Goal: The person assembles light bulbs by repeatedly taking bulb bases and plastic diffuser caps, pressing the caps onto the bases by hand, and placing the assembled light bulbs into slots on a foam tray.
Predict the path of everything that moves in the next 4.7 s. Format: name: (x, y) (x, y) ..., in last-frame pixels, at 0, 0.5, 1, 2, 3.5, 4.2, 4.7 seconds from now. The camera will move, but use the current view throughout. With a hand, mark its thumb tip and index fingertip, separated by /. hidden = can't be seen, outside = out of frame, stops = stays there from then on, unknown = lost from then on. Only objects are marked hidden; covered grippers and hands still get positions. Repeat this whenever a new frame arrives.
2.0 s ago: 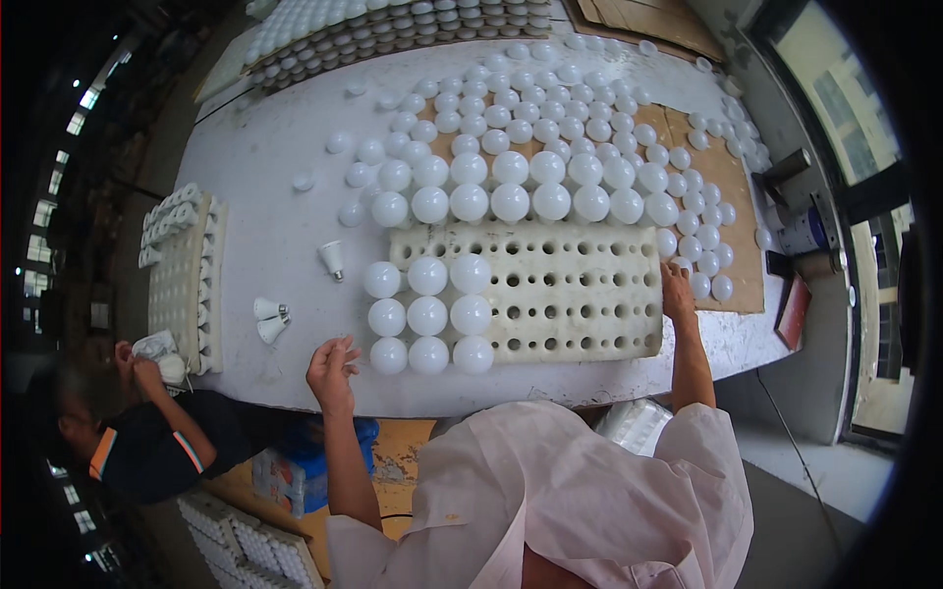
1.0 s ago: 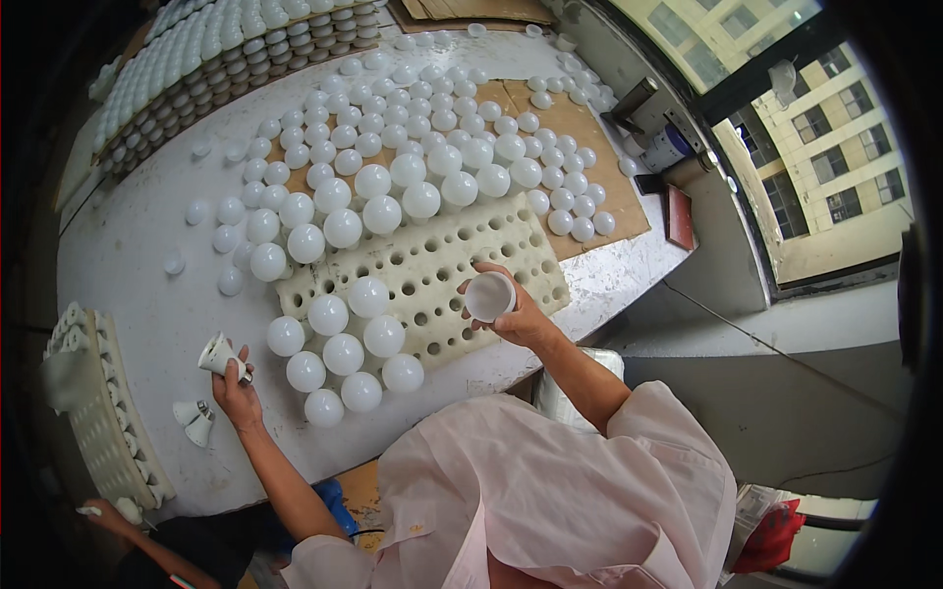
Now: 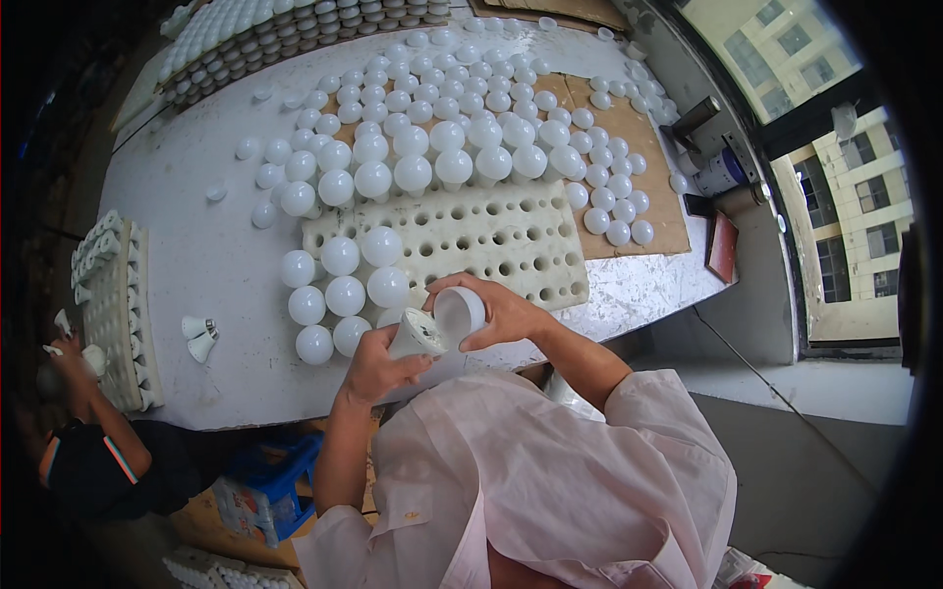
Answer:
white dome diffuser cap: (458, 312) (442, 353) (453, 374) (426, 234) stops
white dome diffuser cap: (597, 221) (597, 221) (597, 221) (597, 221) (594, 225) (461, 303) (437, 317)
white LED bulb base: (415, 337) (413, 358) (420, 378) hidden hidden hidden hidden
white LED bulb base: (202, 346) (202, 346) (202, 346) (202, 346) (248, 386) (391, 342) (380, 352)
left hand: (427, 360)/(431, 343) (432, 383)/(422, 363) (446, 402)/(431, 368) (314, 354)/(324, 345) (237, 389)/(251, 373) (403, 373)/(404, 342) (400, 377)/(405, 352)
right hand: (467, 351)/(433, 287) (447, 384)/(410, 327) (440, 395)/(421, 370) (434, 255)/(438, 204) (583, 235)/(606, 212) (460, 335)/(446, 272) (426, 360)/(406, 295)

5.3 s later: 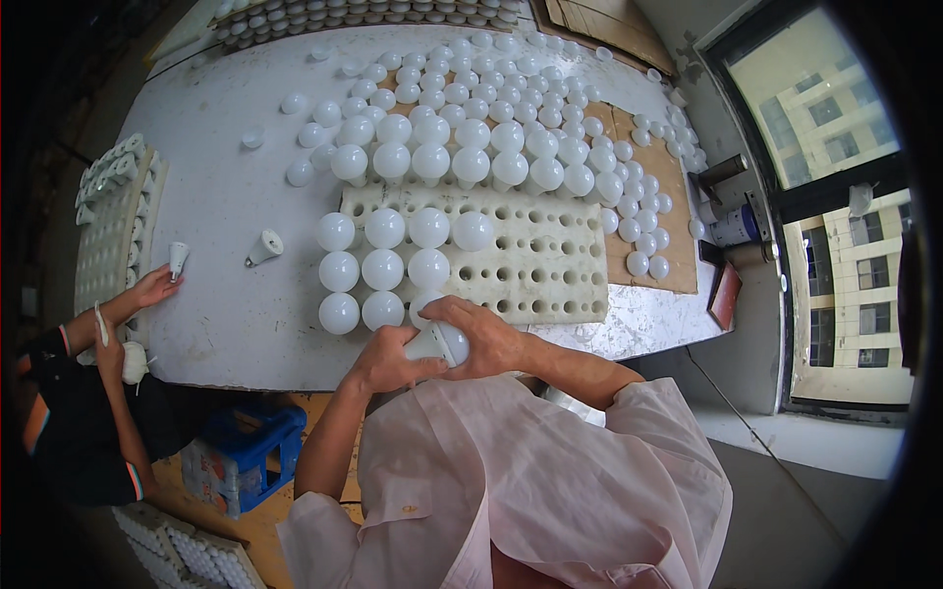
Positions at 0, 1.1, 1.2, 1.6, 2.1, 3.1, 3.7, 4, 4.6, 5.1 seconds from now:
white dome diffuser cap: (451, 345) (460, 340) (456, 333) (482, 289) (511, 232) stops
white dome diffuser cap: (638, 264) (638, 264) (638, 264) (638, 264) (638, 264) (636, 263) (615, 265) (553, 294) (497, 305) (479, 323)
white LED bulb base: (423, 346) (435, 346) (427, 354) (454, 312) hidden hidden hidden hidden hidden hidden
white LED bulb base: (265, 247) (265, 247) (265, 247) (265, 247) (265, 247) (255, 267) (616, 246) (548, 297) (453, 321) (445, 325)
left hand: (443, 368)/(434, 354) (449, 362)/(443, 357) (433, 345)/(444, 351) (401, 324)/(431, 340) (274, 282)/(267, 266) (218, 289)/(226, 278) (433, 338)/(433, 303) (482, 345)/(486, 325) (450, 351)/(460, 337) (451, 353)/(453, 342)
right hand: (442, 370)/(425, 316) (449, 370)/(432, 315) (446, 366)/(437, 281) (466, 321)/(482, 259) (508, 264)/(533, 221) (621, 275)/(646, 265) (603, 281)/(609, 251) (538, 332)/(536, 265) (492, 342)/(482, 279) (468, 365)/(460, 296)

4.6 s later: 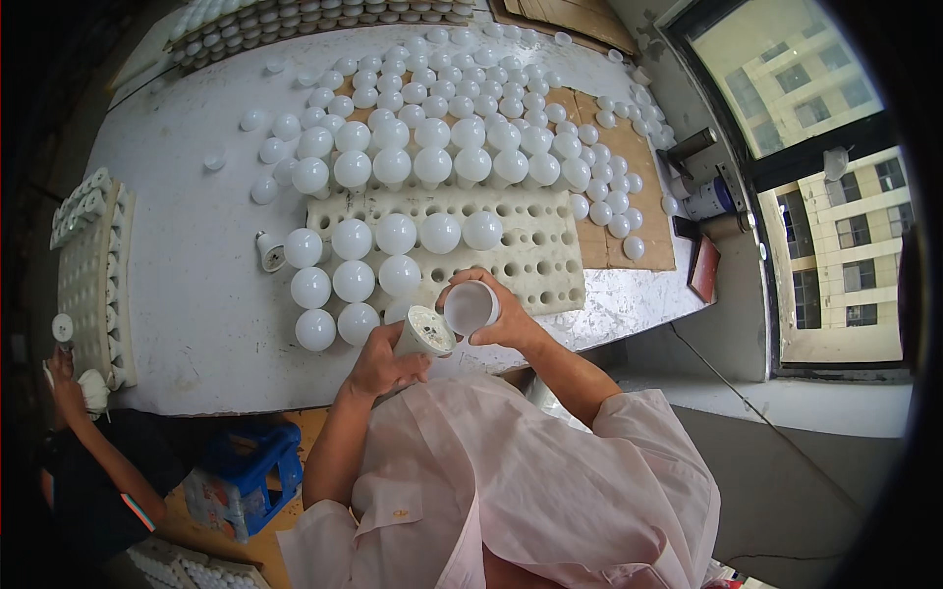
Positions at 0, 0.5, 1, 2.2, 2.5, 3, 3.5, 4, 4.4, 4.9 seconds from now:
white dome diffuser cap: (470, 308) (454, 328) (439, 346) (495, 275) (447, 274) stops
white dome diffuser cap: hidden hidden hidden hidden hidden (601, 212) (601, 212) (599, 216) (556, 277) (500, 296)
white LED bulb base: (423, 334) (417, 339) (411, 348) (470, 277) hidden hidden hidden hidden hidden hidden
white LED bulb base: hidden hidden (271, 216) (271, 216) (271, 216) (275, 219) (217, 303) (347, 304) (502, 306) (462, 322)
left hand: (429, 358)/(437, 342) (430, 359)/(431, 347) (431, 367)/(425, 357) (335, 331)/(342, 317) (267, 277)/(256, 267) (275, 236)/(260, 223) (219, 301)/(218, 292) (340, 340)/(332, 301) (487, 344)/(489, 319) (460, 351)/(474, 328)
right hand: (469, 345)/(453, 281) (449, 368)/(433, 301) (430, 372)/(406, 320) (477, 292)/(497, 250) (447, 300)/(453, 258) (530, 307)/(545, 282) (576, 238)/(591, 216) (589, 220)/(604, 209) (573, 298)/(552, 249) (529, 312)/(488, 266)

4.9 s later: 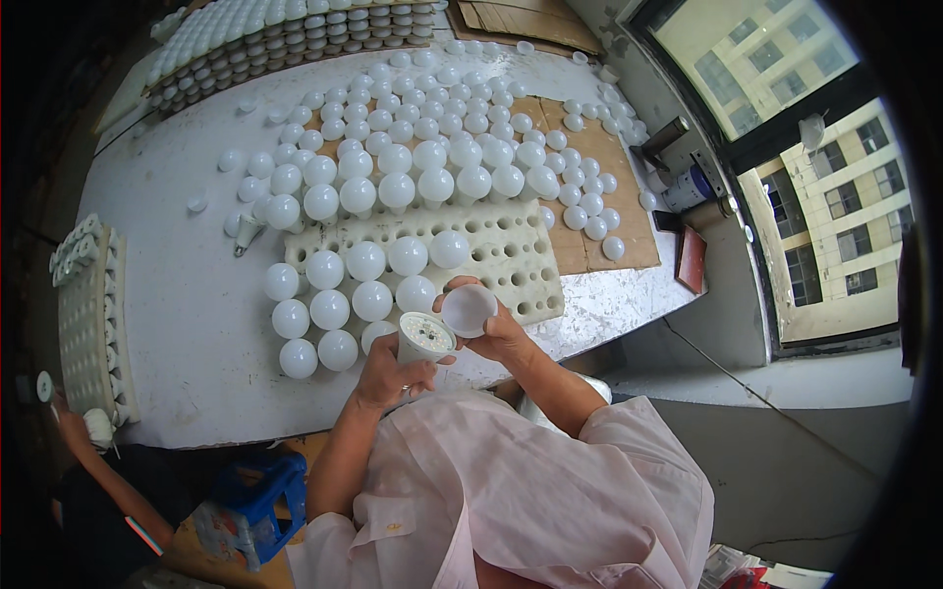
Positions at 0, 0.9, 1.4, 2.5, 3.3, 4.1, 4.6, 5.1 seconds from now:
white dome diffuser cap: (469, 311) (456, 323) (440, 368) (484, 279) (458, 285) stops
white dome diffuser cap: (613, 247) (613, 247) (613, 247) (613, 247) (613, 247) (581, 252) (517, 301) (474, 319)
white LED bulb base: (424, 339) (413, 351) (411, 373) (458, 281) hidden hidden hidden hidden
white LED bulb base: hidden (230, 337) (230, 337) (230, 337) (215, 306) (383, 279) (495, 307) (437, 338)
left hand: (430, 368)/(443, 345) (427, 377)/(431, 357) (431, 389)/(424, 379) (240, 331)/(239, 328) (217, 306)/(215, 316) (310, 347)/(300, 314) (464, 360)/(463, 334) (442, 373)/(447, 347)
right hand: (492, 323)/(452, 282) (465, 355)/(438, 297) (438, 399)/(404, 350) (472, 298)/(488, 255) (560, 283)/(579, 263) (573, 261)/(582, 241) (529, 321)/(495, 280) (490, 340)/(455, 297)

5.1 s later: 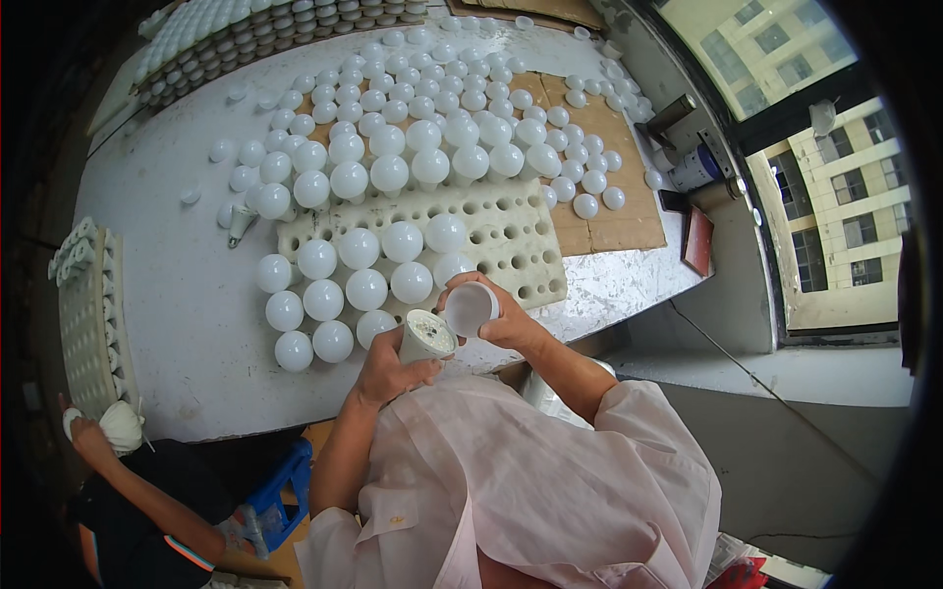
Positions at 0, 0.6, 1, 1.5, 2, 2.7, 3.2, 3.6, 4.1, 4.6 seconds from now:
white dome diffuser cap: (470, 309) (466, 315) (451, 351) (450, 371) (458, 340) (425, 321) stops
white dome diffuser cap: (547, 197) (547, 197) (547, 197) (547, 197) (547, 197) (547, 197) (547, 197) (546, 196) (564, 238) (481, 297)
white LED bulb base: (426, 337) (423, 344) (420, 358) (419, 376) (428, 352) hidden hidden hidden hidden hidden
white LED bulb base: hidden hidden hidden hidden (258, 311) (258, 311) (252, 318) (219, 354) (436, 291) (436, 327)
left hand: (438, 366)/(443, 338) (436, 371)/(440, 351) (437, 379)/(430, 364) (444, 388)/(436, 367) (416, 371)/(410, 359) (254, 343)/(239, 317) (257, 336)/(239, 320) (213, 370)/(207, 353) (384, 351)/(384, 317) (439, 362)/(447, 330)
right hand: (486, 332)/(451, 285) (475, 347)/(445, 294) (453, 386)/(423, 325) (433, 385)/(413, 358) (446, 373)/(442, 323) (442, 348)/(431, 315) (554, 252)/(567, 232) (538, 220)/(541, 186) (551, 260)/(560, 218) (488, 327)/(464, 266)

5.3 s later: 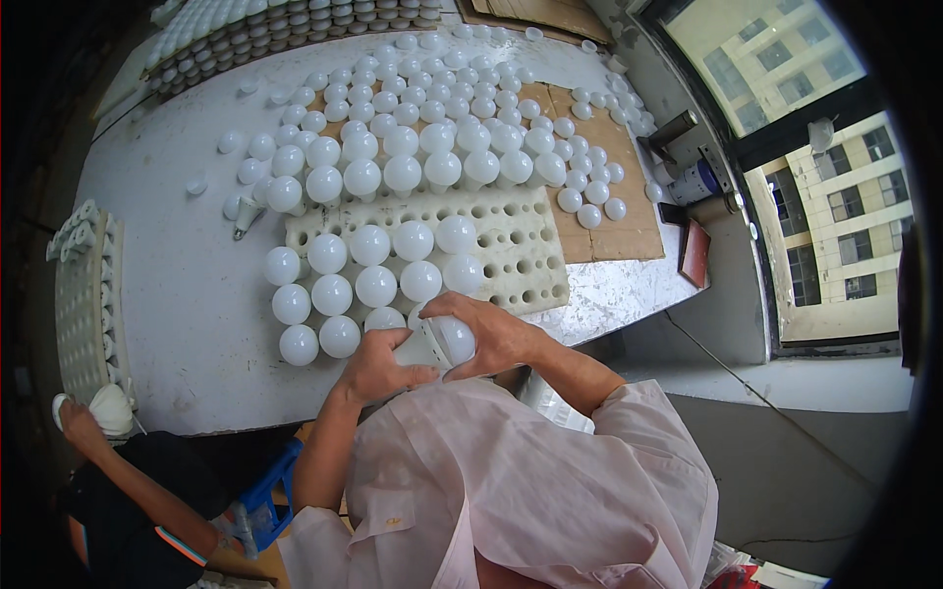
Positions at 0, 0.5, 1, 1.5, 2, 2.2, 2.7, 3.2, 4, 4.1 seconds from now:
white dome diffuser cap: (454, 340) (451, 357) (449, 347) (543, 245) (495, 230) stops
white dome diffuser cap: (589, 216) (589, 216) (589, 216) (589, 216) (589, 216) (589, 216) (560, 210) (572, 244) (475, 264) (472, 273)
white LED bulb base: (421, 346) (420, 358) (427, 358) (520, 248) hidden hidden hidden hidden hidden hidden
white LED bulb base: hidden hidden hidden hidden hidden hidden (243, 297) (253, 267) (399, 309) (412, 311)
left hand: (434, 372)/(430, 356) (439, 376)/(434, 362) (434, 357)/(435, 362) (395, 346)/(410, 340) (322, 354)/(328, 343) (319, 354)/(325, 345) (251, 349)/(243, 340) (257, 285)/(243, 264) (402, 342)/(411, 313) (422, 338)/(432, 312)
right hand: (451, 377)/(428, 314) (440, 382)/(417, 333) (437, 378)/(423, 329) (513, 260)/(544, 225) (546, 215)/(565, 193) (569, 216)/(595, 197) (552, 220)/(560, 200) (584, 251)/(580, 230) (493, 282)/(452, 243) (490, 289)/(447, 252)

